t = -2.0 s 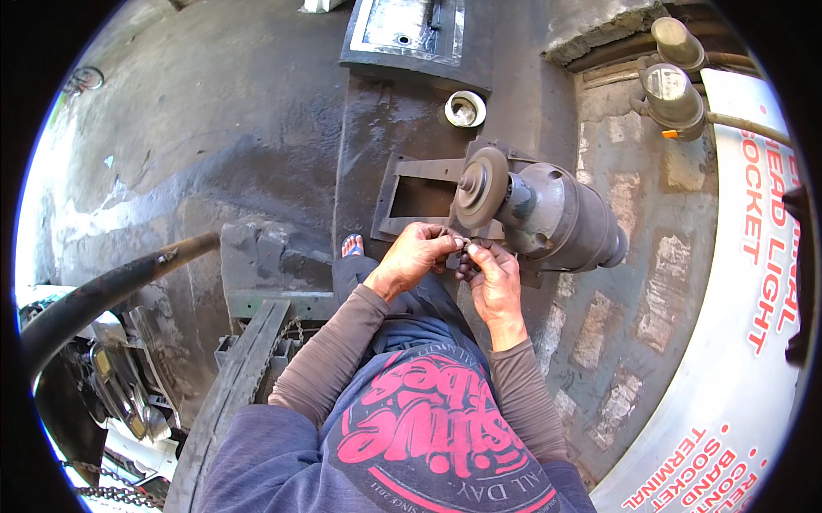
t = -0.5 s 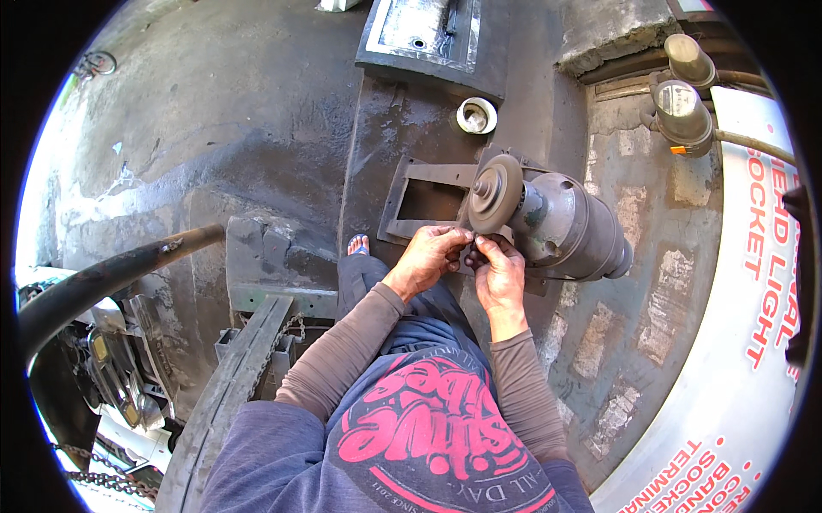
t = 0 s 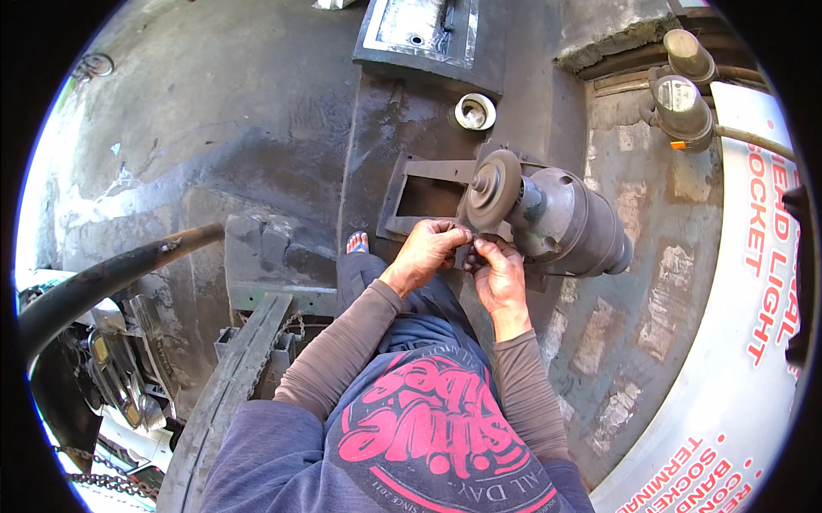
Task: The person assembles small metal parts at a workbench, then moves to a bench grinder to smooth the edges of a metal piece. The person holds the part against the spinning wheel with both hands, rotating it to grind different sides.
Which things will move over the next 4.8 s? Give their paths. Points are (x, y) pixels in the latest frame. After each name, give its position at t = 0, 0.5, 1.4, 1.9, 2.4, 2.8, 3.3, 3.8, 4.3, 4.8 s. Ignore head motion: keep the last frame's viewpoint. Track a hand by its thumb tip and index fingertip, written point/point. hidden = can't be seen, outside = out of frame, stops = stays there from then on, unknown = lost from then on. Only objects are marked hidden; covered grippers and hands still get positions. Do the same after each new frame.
left hand: (465, 231)/(468, 238) (434, 226)/(461, 231) (458, 247)/(466, 249) (465, 233)/(473, 237) (465, 228)/(472, 230) (468, 234)/(472, 237) (467, 228)/(472, 229) (466, 229)/(471, 232) (465, 236)/(465, 237) (466, 229)/(472, 230)
right hand: (481, 240)/(477, 236) (475, 253)/(473, 248) (476, 257)/(477, 251) (481, 240)/(481, 235) (479, 231)/(477, 227) (481, 243)/(485, 233) (480, 232)/(479, 227) (479, 235)/(481, 227) (476, 242)/(477, 235) (479, 233)/(480, 225)

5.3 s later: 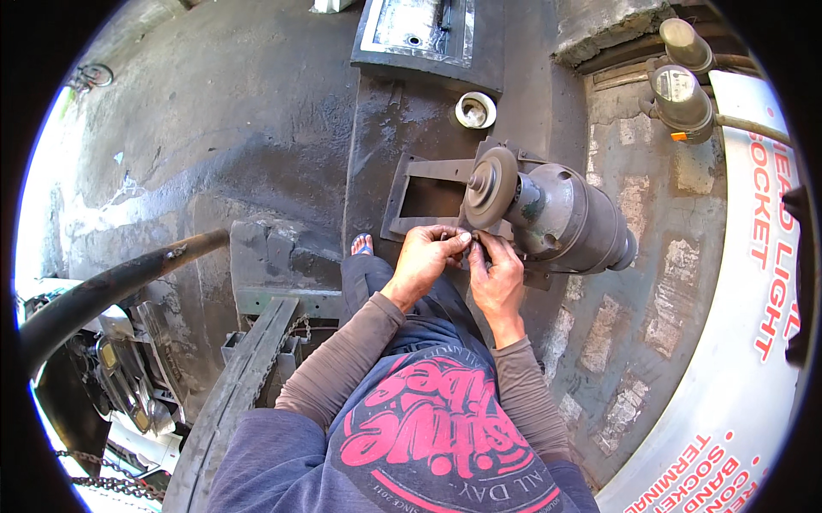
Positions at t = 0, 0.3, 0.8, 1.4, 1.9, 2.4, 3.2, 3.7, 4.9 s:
handful of small nuts and bolts: hidden hidden hidden hidden hidden hidden (402, 356) (391, 496) (552, 502)
left hand: (466, 236)/(469, 238) (463, 228)/(472, 230) (466, 237)/(470, 239) (464, 232)/(472, 238) (463, 223)/(472, 229) (462, 231)/(472, 244) (381, 351)/(396, 350) (372, 499)/(381, 498) (555, 501)/(552, 504)
right hand: (478, 243)/(480, 234) (478, 232)/(477, 225) (478, 243)/(479, 233) (479, 241)/(480, 230) (478, 232)/(475, 229) (511, 270)/(505, 260) (509, 221)/(508, 211) (381, 294)/(384, 291) (513, 512)/(511, 510)

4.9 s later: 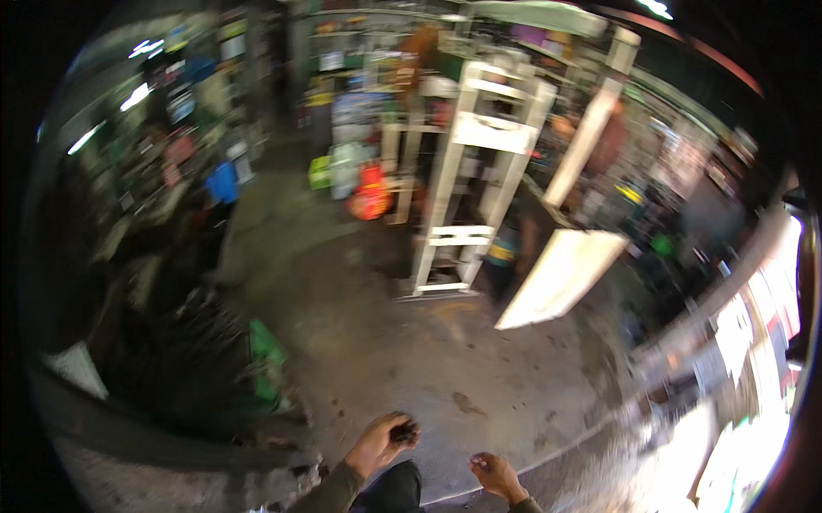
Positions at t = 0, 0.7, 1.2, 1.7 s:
handful of small nuts and bolts: (402, 432) (305, 285) (235, 246) (217, 217)
left hand: (407, 416)/(415, 423) (298, 274)/(306, 271) (229, 243)/(232, 243) (214, 216)/(218, 215)
right hand: (477, 465)/(478, 462) (411, 299)/(416, 303) (302, 212)/(301, 215) (244, 208)/(246, 211)

